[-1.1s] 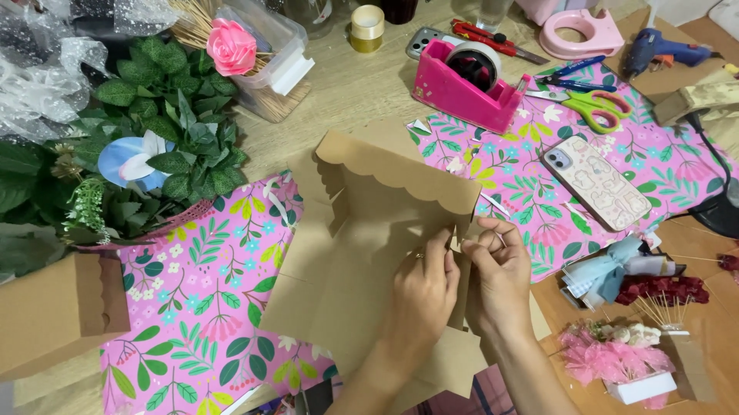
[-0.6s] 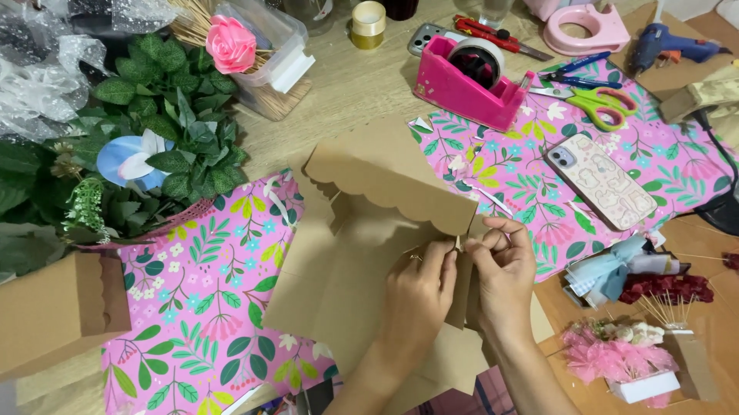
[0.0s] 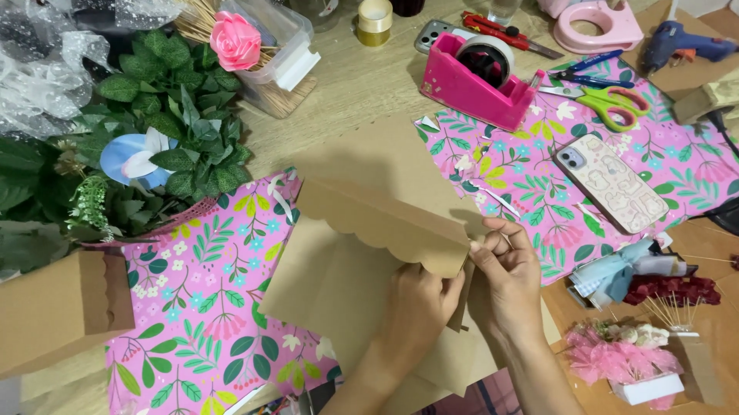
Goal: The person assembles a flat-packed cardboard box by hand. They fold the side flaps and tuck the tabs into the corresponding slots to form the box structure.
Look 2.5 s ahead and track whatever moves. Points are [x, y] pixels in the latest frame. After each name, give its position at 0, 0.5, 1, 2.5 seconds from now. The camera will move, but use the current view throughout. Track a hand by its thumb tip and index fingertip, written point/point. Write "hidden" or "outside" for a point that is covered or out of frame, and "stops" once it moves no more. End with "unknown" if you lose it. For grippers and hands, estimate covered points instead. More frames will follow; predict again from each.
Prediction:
brown scalloped cardboard box: [390, 251] [399, 228] [428, 206] [425, 214]
left hand: [457, 264]/[451, 274] [441, 254]/[443, 247] [448, 257]/[460, 253] [445, 262]/[461, 255]
right hand: [472, 244]/[486, 222] [476, 256]/[477, 236] [480, 265]/[477, 262] [483, 244]/[486, 231]

